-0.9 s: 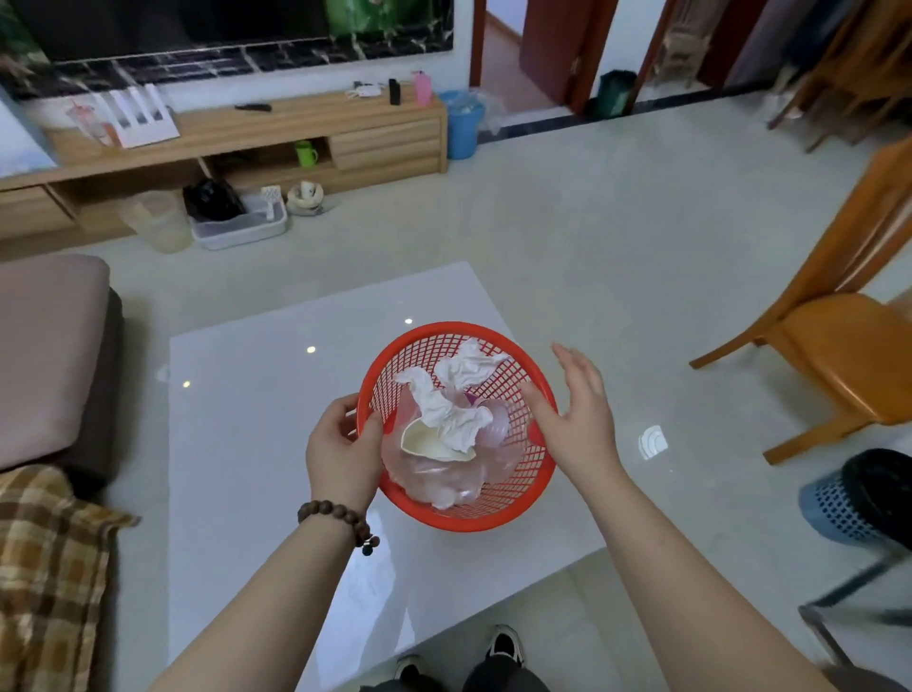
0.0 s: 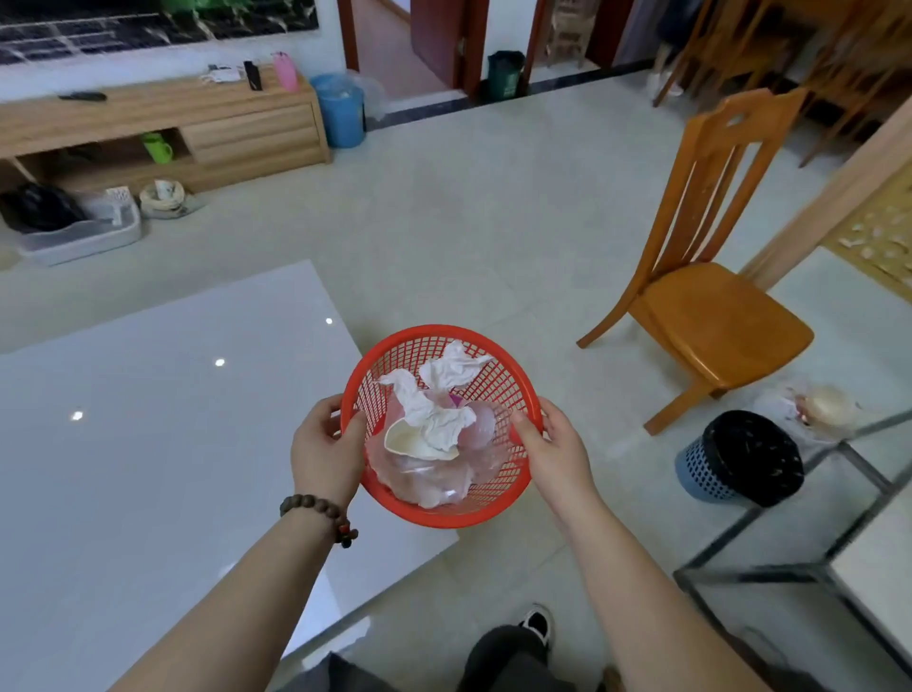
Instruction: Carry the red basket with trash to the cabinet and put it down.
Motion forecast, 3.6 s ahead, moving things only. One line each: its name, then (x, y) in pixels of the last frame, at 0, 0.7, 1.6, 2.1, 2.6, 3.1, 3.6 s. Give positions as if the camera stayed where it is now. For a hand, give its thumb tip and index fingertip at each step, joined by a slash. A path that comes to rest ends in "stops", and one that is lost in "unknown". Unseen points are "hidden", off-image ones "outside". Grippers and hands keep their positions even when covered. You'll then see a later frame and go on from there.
red plastic basket with trash: (442, 425) (505, 309) (359, 134) (285, 50) (201, 24) (214, 56) (251, 149)
left hand: (357, 404)/(358, 396) (444, 315)/(441, 306) (315, 140)/(311, 134) (245, 52)/(241, 48) (164, 27)/(162, 25) (180, 60)/(183, 67) (229, 149)/(223, 155)
right hand: (514, 410)/(514, 399) (550, 282)/(548, 277) (385, 109)/(386, 115) (309, 35)/(308, 36) (220, 7)/(225, 13) (226, 38)/(234, 47) (263, 140)/(268, 142)

